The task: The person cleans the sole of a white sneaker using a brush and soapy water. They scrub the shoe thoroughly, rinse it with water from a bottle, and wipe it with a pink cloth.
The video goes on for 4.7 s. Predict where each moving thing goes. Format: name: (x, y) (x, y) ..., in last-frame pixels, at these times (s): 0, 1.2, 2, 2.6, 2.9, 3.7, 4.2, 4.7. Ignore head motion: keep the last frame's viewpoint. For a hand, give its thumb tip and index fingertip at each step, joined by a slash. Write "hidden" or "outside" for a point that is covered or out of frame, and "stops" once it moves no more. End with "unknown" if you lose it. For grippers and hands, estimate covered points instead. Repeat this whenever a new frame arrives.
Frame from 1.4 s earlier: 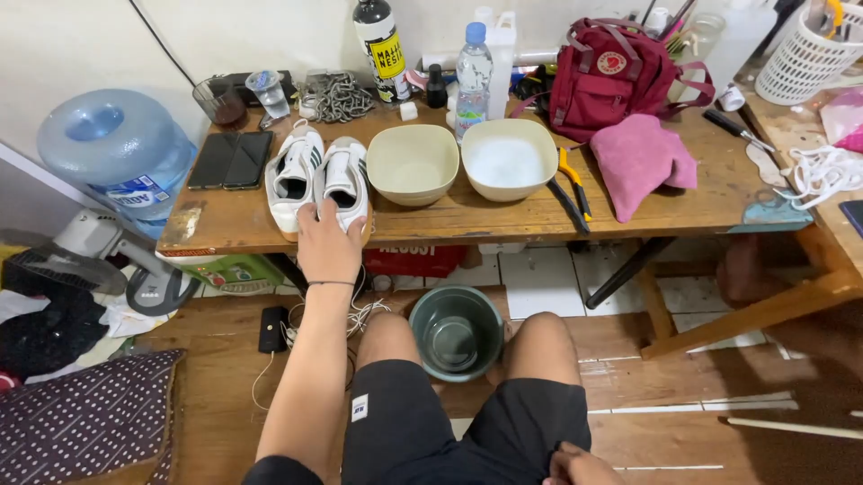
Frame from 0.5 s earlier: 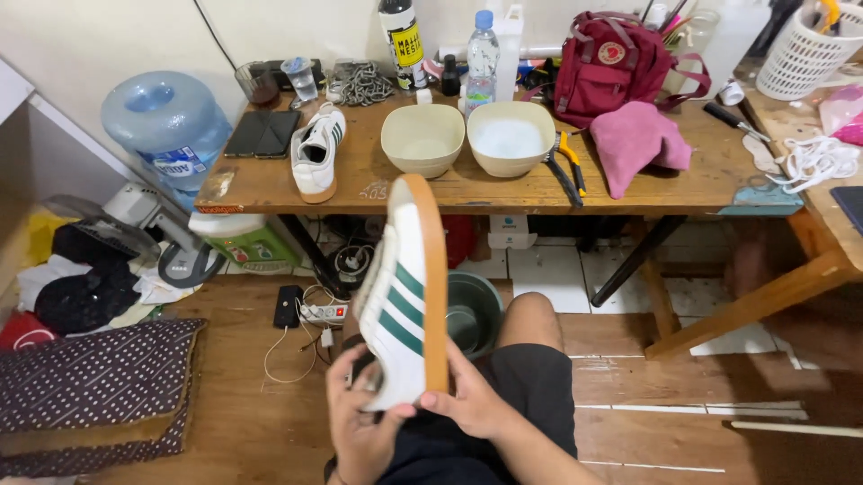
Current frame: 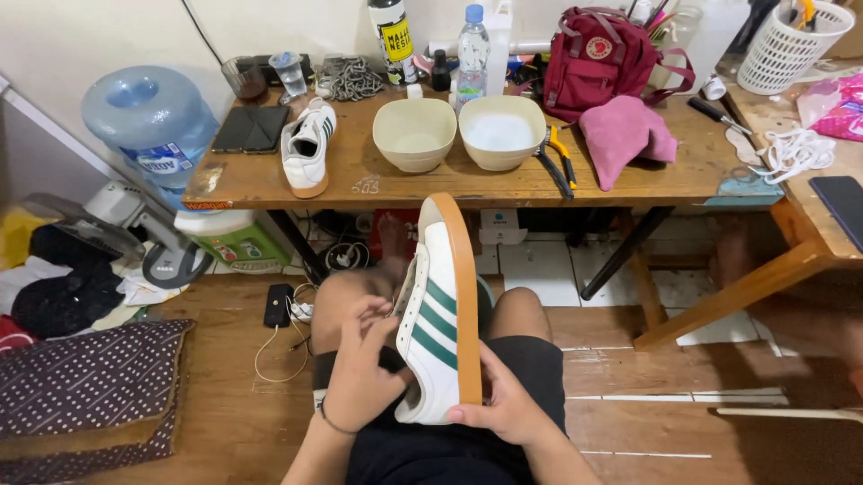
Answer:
white sneaker with green stripes and gum sole: (441, 313) (416, 307) (435, 319) (448, 304) (446, 303) (447, 296) stops
black scrubbing brush: (554, 171) (554, 171) (554, 171) (569, 150) (575, 141) (586, 118) (626, 69) (550, 33)
left hand: (412, 366)/(402, 320) (396, 328)/(411, 310) (432, 304)/(459, 298) (448, 289)/(476, 285) (443, 287)/(472, 282) (441, 283)/(474, 274) (437, 279)/(473, 272) (434, 284)/(471, 275)
right hand: (454, 419)/(449, 343) (418, 385)/(449, 319) (533, 230)/(533, 222) (565, 167)/(571, 163) (586, 159)/(593, 157) (594, 145)/(604, 150) (611, 104)/(612, 93) (538, 70)/(533, 80)

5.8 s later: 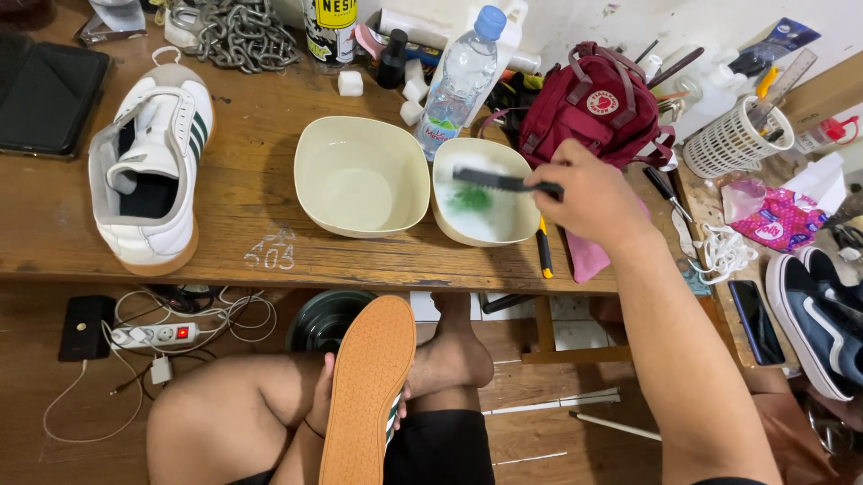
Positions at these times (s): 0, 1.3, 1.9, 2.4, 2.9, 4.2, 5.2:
black scrubbing brush: (504, 182) (499, 208) (506, 184) (515, 200) (508, 189) (490, 186) (510, 171)
left hand: (336, 387)/(386, 359) (339, 380)/(392, 358) (339, 375)/(393, 357) (342, 373)/(398, 357) (346, 372)/(403, 360) (347, 375)/(406, 370) (353, 371)/(414, 372)
right hand: (539, 200)/(537, 191) (540, 205)/(543, 203) (555, 182)/(559, 188) (562, 189)/(564, 194) (549, 169)/(558, 183) (527, 194)/(526, 191) (541, 193)/(545, 180)

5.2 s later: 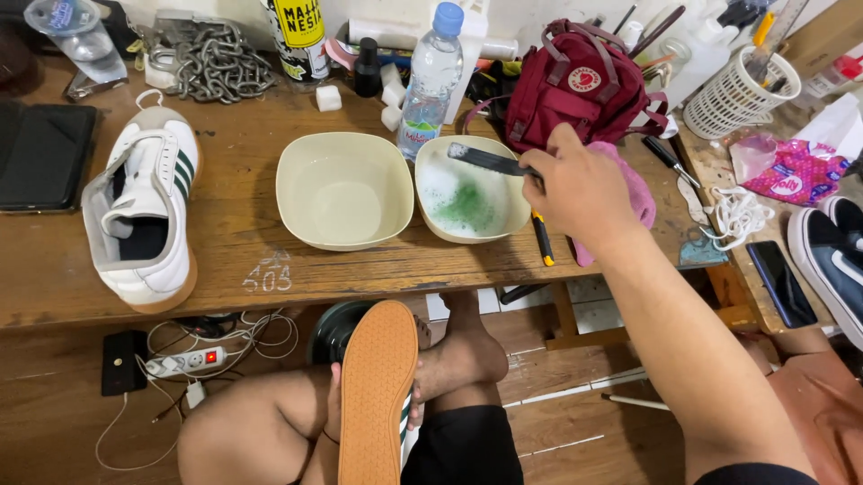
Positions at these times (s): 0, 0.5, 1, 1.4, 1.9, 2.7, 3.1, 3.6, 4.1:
white sneaker with green stripes and gum sole: (376, 395) (380, 392) (378, 389) (376, 383) (373, 392) (369, 426) (379, 474) (364, 478) (365, 464)
black scrubbing brush: (492, 162) (505, 163) (487, 189) (490, 176) (497, 172) (478, 256) (421, 388) (390, 433) (374, 468)
left hand: (361, 379)/(424, 373) (362, 363)/(427, 362) (359, 353)/(425, 354) (360, 357)/(428, 360) (355, 353)/(425, 358) (353, 359)/(426, 367) (340, 409)/(414, 421) (332, 408)/(395, 431) (344, 396)/(388, 412)
right hand: (527, 179)/(530, 165) (540, 175)/(546, 168) (522, 204)/(523, 194) (521, 193)/(528, 184) (525, 191)/(531, 183) (503, 275)/(489, 263) (431, 383)/(459, 363) (395, 432)/(424, 399) (369, 479)/(400, 428)

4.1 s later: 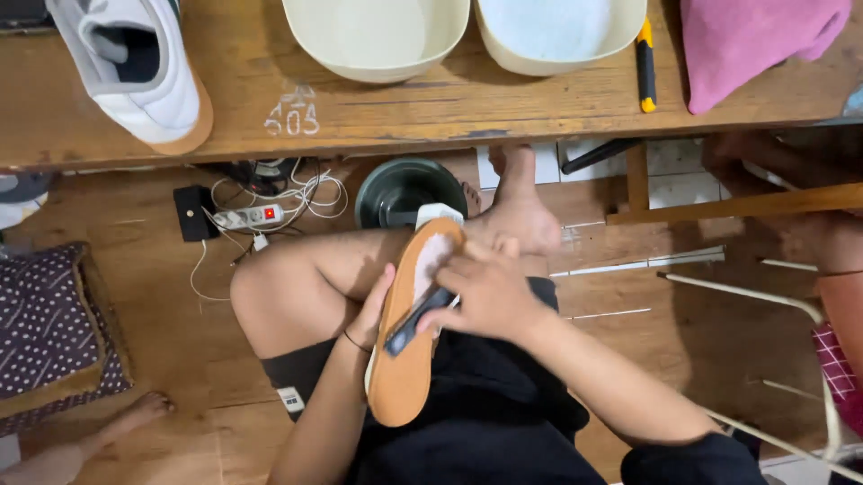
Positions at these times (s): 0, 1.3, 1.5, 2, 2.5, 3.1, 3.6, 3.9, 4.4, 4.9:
black scrubbing brush: (417, 321) (451, 248) (423, 301) (433, 274) (458, 226) (454, 237) (473, 221) (460, 232) (461, 224) (475, 239)
left hand: (390, 259)/(435, 278) (413, 267)/(400, 267) (392, 248)/(429, 282) (419, 244)/(410, 256) (404, 252)/(403, 267) (426, 236)/(403, 261) (408, 253)/(403, 262) (390, 255)/(407, 265) (381, 256)/(411, 266) (389, 259)/(410, 268)
right hand: (411, 329)/(443, 288) (451, 251)/(482, 238) (425, 298)/(451, 270) (423, 276)/(459, 237) (450, 223)/(492, 223) (438, 234)/(477, 235) (460, 218)/(499, 225) (451, 234)/(487, 236) (451, 219)/(490, 226) (463, 243)/(503, 235)

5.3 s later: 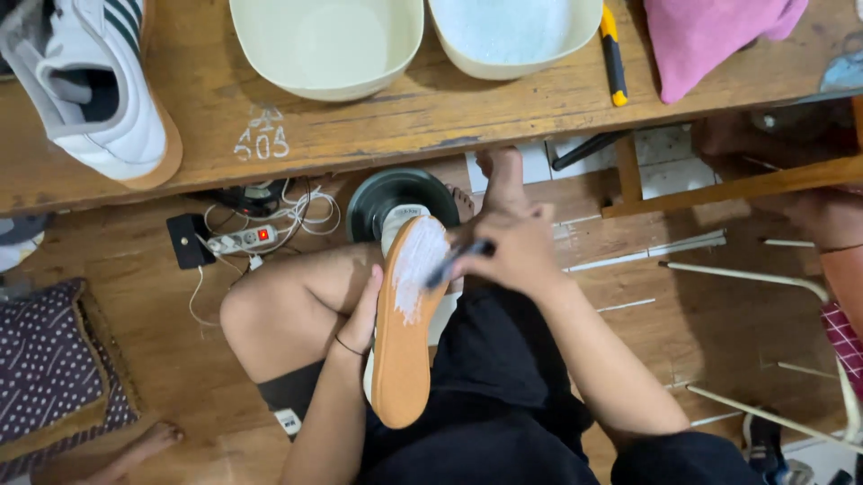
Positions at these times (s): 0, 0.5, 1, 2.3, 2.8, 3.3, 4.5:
black scrubbing brush: (457, 263) (472, 238) (480, 244) (480, 258) (462, 283) (446, 290) (417, 302)
left hand: (379, 257)/(392, 266) (400, 243)/(390, 262) (394, 254)/(395, 266) (418, 244)/(394, 261) (395, 244)/(398, 267) (390, 250)/(408, 264) (382, 252)/(418, 261)
right hand: (433, 273)/(466, 245) (463, 245)/(500, 228) (467, 250)/(500, 231) (468, 269)/(498, 244) (451, 292)/(484, 267) (432, 297)/(465, 270) (413, 307)/(442, 274)

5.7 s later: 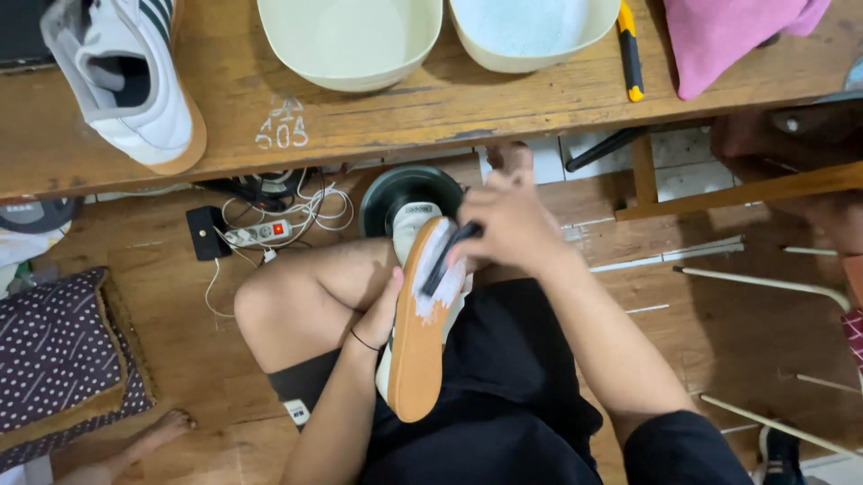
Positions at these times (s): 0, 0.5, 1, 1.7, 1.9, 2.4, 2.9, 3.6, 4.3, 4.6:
black scrubbing brush: (448, 256) (433, 286) (443, 264) (457, 235) (440, 256) (446, 246) (483, 226) (472, 262) (477, 260) (447, 254)
left hand: (421, 259)/(413, 266) (424, 244)/(414, 251) (396, 252)/(415, 262) (394, 251)/(417, 259) (395, 249)/(418, 258) (393, 250)/(412, 259) (408, 250)/(415, 257) (395, 244)/(413, 255) (381, 242)/(423, 255) (384, 248)/(430, 257)
right hand: (438, 264)/(473, 232) (428, 295)/(452, 252) (445, 265)/(469, 255) (461, 236)/(485, 238) (437, 258)/(465, 250) (452, 247)/(478, 248) (478, 228)/(514, 228) (465, 267)/(496, 251) (468, 263)/(498, 251) (445, 257)/(471, 245)

